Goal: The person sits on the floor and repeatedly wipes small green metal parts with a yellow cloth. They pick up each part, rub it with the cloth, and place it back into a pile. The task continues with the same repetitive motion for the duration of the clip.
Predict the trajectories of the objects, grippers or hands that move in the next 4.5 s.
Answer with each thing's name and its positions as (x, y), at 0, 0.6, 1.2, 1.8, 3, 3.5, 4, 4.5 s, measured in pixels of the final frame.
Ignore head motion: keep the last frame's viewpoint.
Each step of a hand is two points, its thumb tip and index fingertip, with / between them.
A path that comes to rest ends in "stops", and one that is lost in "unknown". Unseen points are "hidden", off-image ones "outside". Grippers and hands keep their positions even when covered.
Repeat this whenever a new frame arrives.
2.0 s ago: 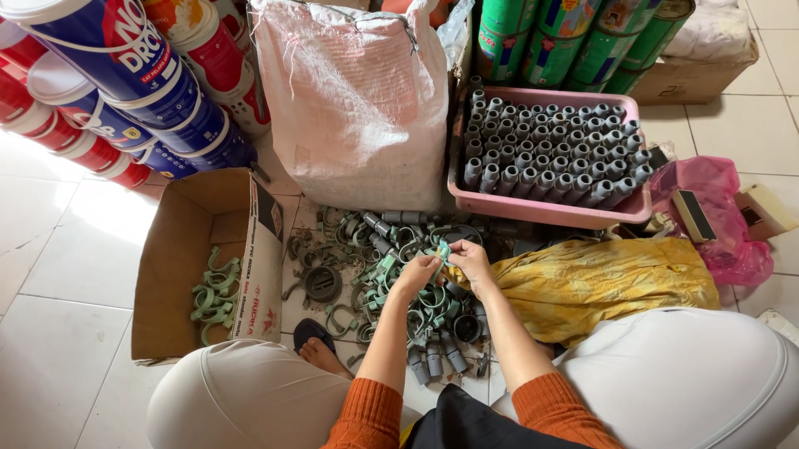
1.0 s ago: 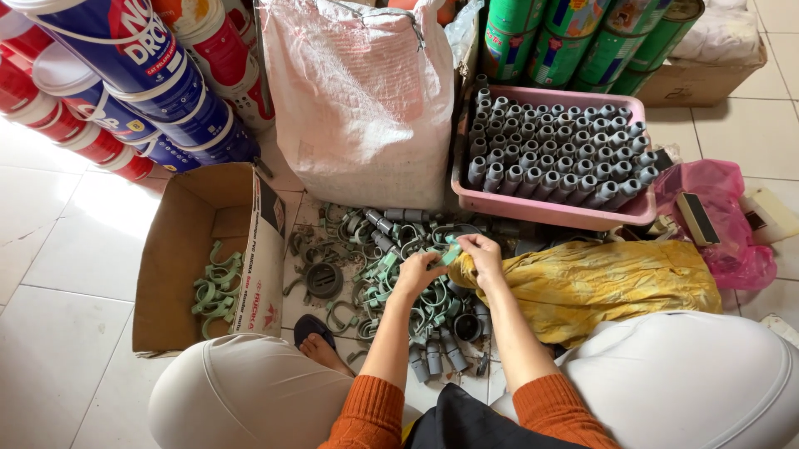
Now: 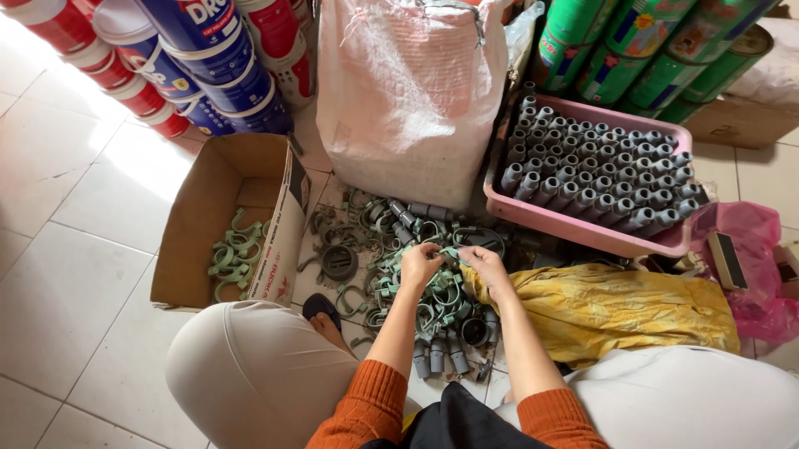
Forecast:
yellow cloth: (605, 309) (592, 307) (580, 298) (599, 297) (606, 300) (609, 302) stops
green pipe clamp: (447, 254) (370, 214) hidden hidden hidden hidden hidden hidden
green pipe clamp: hidden hidden hidden (403, 243) (456, 249) (475, 254) stops
left hand: (440, 256)/(440, 249) (366, 227)/(364, 233) (312, 240)/(308, 236) (396, 245)/(393, 241) (450, 247)/(452, 249) (466, 258)/(468, 254) (475, 272)/(476, 266) (473, 274)/(476, 265)
right hand: (460, 248)/(461, 248) (468, 265)/(472, 266) (458, 302)/(473, 286) (505, 261)/(504, 250) (461, 252)/(462, 246) (505, 265)/(508, 253) (477, 252)/(477, 252) (478, 246)/(479, 247)

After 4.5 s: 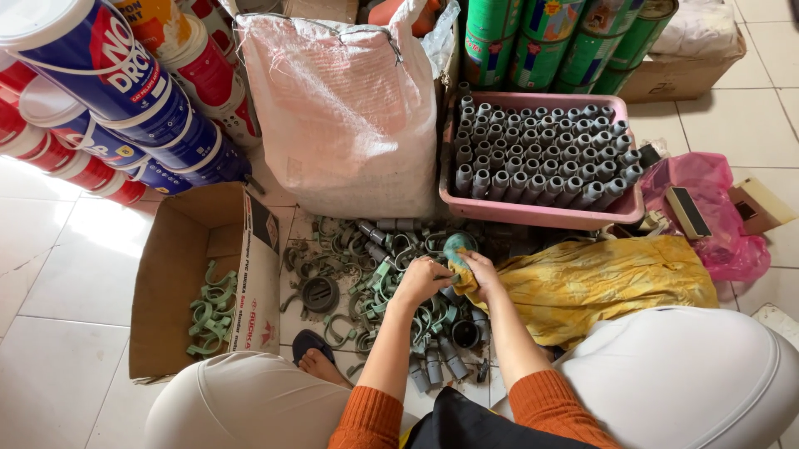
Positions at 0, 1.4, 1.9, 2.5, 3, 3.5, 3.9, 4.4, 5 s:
green pipe clamp: (451, 262) (442, 260) (431, 265) (453, 248) (455, 244) (434, 253) (436, 254) (458, 271) (427, 254)
left hand: (454, 284)/(455, 275) (426, 262)/(431, 266) (417, 254)/(424, 260) (438, 269)/(434, 259) (448, 270)/(439, 261) (439, 265)/(425, 255) (444, 270)/(431, 257) (461, 305)/(457, 280) (444, 272)/(435, 264)
right hand: (455, 253)/(456, 254) (457, 257)/(459, 253) (439, 270)/(443, 262) (444, 260)/(448, 257) (448, 252)/(446, 257) (434, 257)/(434, 253) (437, 254)/(441, 242) (464, 252)/(457, 252) (432, 261)/(428, 250)

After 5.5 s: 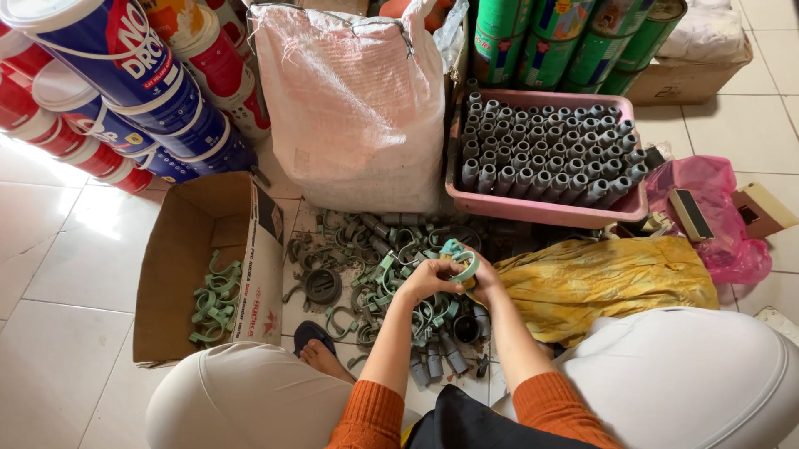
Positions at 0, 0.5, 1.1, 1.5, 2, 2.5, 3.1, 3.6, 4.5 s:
green pipe clamp: (463, 263) (455, 257) (447, 253) (443, 255) (442, 254) (448, 261) (446, 260) (447, 263) (451, 253)
left hand: (469, 293)/(468, 273) (454, 282)/(452, 268) (453, 264)/(443, 253) (442, 267)/(434, 259) (445, 272)/(440, 261) (447, 273)/(443, 263) (448, 272)/(443, 262) (444, 271)/(438, 264) (449, 265)/(445, 257)
right hand: (464, 246)/(456, 241) (487, 229)/(476, 219) (450, 250)/(444, 242) (473, 251)/(474, 246) (440, 257)/(446, 241) (444, 261)/(445, 246) (452, 254)/(452, 252) (467, 246)/(461, 240) (466, 248)/(457, 257)

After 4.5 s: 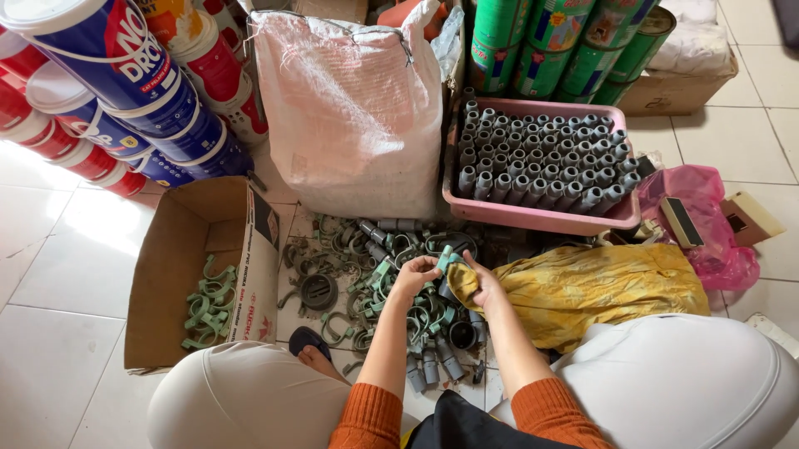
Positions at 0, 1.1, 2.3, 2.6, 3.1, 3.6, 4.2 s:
green pipe clamp: (446, 259) (437, 256) (444, 253) (443, 252) (455, 257) (452, 260) (416, 237)
left hand: (444, 271)/(440, 263) (430, 268)/(426, 243) (436, 265)/(427, 242) (434, 264)/(427, 251) (460, 266)/(448, 257) (455, 269)/(445, 273) (412, 246)/(417, 253)
right hand: (461, 255)/(452, 264) (428, 264)/(428, 253) (436, 257)/(456, 233) (429, 260)/(437, 249) (455, 256)/(465, 259) (448, 269)/(448, 266) (470, 257)/(481, 253)

